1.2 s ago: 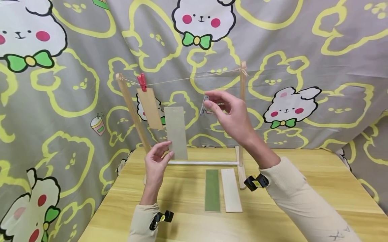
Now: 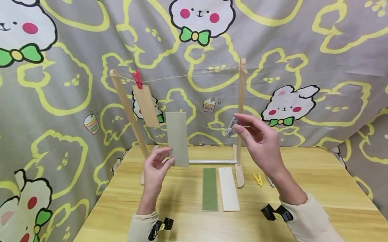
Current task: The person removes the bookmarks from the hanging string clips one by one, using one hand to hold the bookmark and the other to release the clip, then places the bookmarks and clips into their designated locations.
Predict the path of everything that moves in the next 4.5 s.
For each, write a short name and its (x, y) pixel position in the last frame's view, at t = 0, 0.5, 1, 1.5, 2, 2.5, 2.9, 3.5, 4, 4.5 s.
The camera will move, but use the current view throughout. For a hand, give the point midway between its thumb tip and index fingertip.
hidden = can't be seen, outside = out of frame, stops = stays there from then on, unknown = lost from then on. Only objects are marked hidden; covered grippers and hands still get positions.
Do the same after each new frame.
gray bookmark: (178, 139) (180, 142) (188, 144) (193, 146) (193, 147) (195, 150) (194, 153) (192, 157) (190, 160) (187, 163)
gray clothespin: (232, 126) (246, 138) (256, 146) (265, 148) (275, 148) (281, 146) (286, 146) (287, 146) (287, 152) (288, 157)
left hand: (172, 156) (174, 159) (181, 161) (186, 163) (186, 163) (188, 166) (188, 168) (185, 172) (183, 175) (181, 178)
right hand: (236, 124) (252, 136) (263, 144) (273, 147) (284, 146) (289, 145) (293, 144) (294, 144) (293, 147) (293, 152)

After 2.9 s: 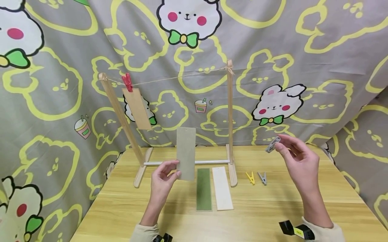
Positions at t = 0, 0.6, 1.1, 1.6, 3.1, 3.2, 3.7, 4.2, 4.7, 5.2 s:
gray bookmark: (186, 154) (184, 158) (182, 161) (180, 164) (180, 174) (180, 175) (181, 178) (182, 181) (183, 183) (183, 186)
gray clothespin: (273, 145) (275, 145) (275, 150) (277, 155) (280, 163) (280, 163) (280, 168) (278, 172) (278, 176) (277, 177)
left hand: (179, 169) (177, 173) (175, 175) (173, 178) (173, 187) (173, 187) (174, 190) (175, 193) (176, 195) (177, 197)
right hand: (280, 142) (281, 142) (281, 145) (282, 150) (284, 157) (283, 157) (282, 160) (278, 165) (278, 170) (276, 172)

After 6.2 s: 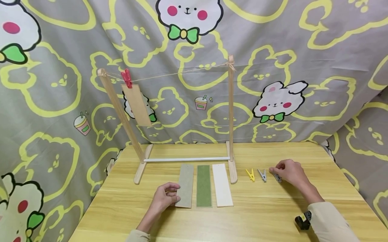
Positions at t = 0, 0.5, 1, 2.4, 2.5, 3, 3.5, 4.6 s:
left hand: (180, 196) (180, 195) (178, 195) (178, 181) (178, 180) (176, 173) (174, 166) (162, 158)
right hand: (276, 172) (275, 172) (277, 171) (275, 161) (276, 161) (275, 158) (274, 155) (262, 149)

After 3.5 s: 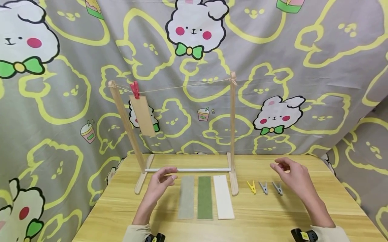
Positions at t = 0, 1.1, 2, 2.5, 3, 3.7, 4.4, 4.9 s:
left hand: (176, 174) (165, 166) (155, 164) (146, 161) (140, 154) (134, 146) (132, 139) (134, 135)
right hand: (275, 165) (263, 159) (244, 157) (234, 153) (224, 148) (209, 138) (193, 127) (183, 120)

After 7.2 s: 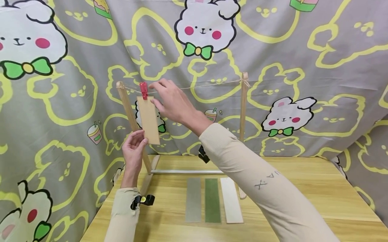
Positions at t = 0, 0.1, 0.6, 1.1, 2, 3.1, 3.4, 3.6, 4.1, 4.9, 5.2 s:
tan bookmark: (149, 120) (148, 121) (149, 120) (148, 120) (145, 122) (145, 122) (147, 123) (147, 124) (148, 127) (152, 131) (152, 133)
red clothespin: (144, 91) (144, 91) (145, 88) (144, 86) (143, 91) (140, 77) (142, 79) (142, 80) (149, 84) (162, 99) (165, 103)
left hand: (144, 136) (144, 136) (144, 135) (144, 137) (139, 137) (139, 138) (141, 139) (142, 140) (144, 144) (146, 148) (146, 149)
right hand: (149, 93) (148, 93) (145, 89) (142, 90) (138, 88) (133, 71) (136, 72) (136, 72) (144, 78) (159, 92) (162, 96)

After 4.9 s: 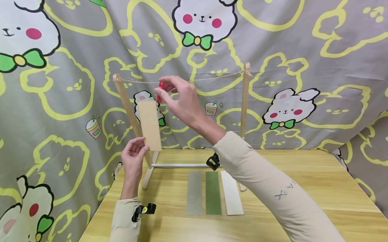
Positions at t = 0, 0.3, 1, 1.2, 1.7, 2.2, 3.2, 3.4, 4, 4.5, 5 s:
tan bookmark: (150, 126) (151, 127) (155, 131) (155, 133) (161, 136) (163, 139) (169, 143) stops
red clothespin: (160, 92) (163, 97) (183, 105) (190, 108) (204, 116) (216, 126) (242, 147) (248, 150) (266, 153) (278, 151) (290, 152)
left hand: (145, 143) (145, 144) (150, 150) (151, 151) (156, 154) (157, 158) (164, 162) stops
right hand: (157, 85) (160, 89) (182, 99) (188, 103) (204, 112) (216, 123) (247, 144) (252, 147) (272, 152) (283, 151) (294, 151)

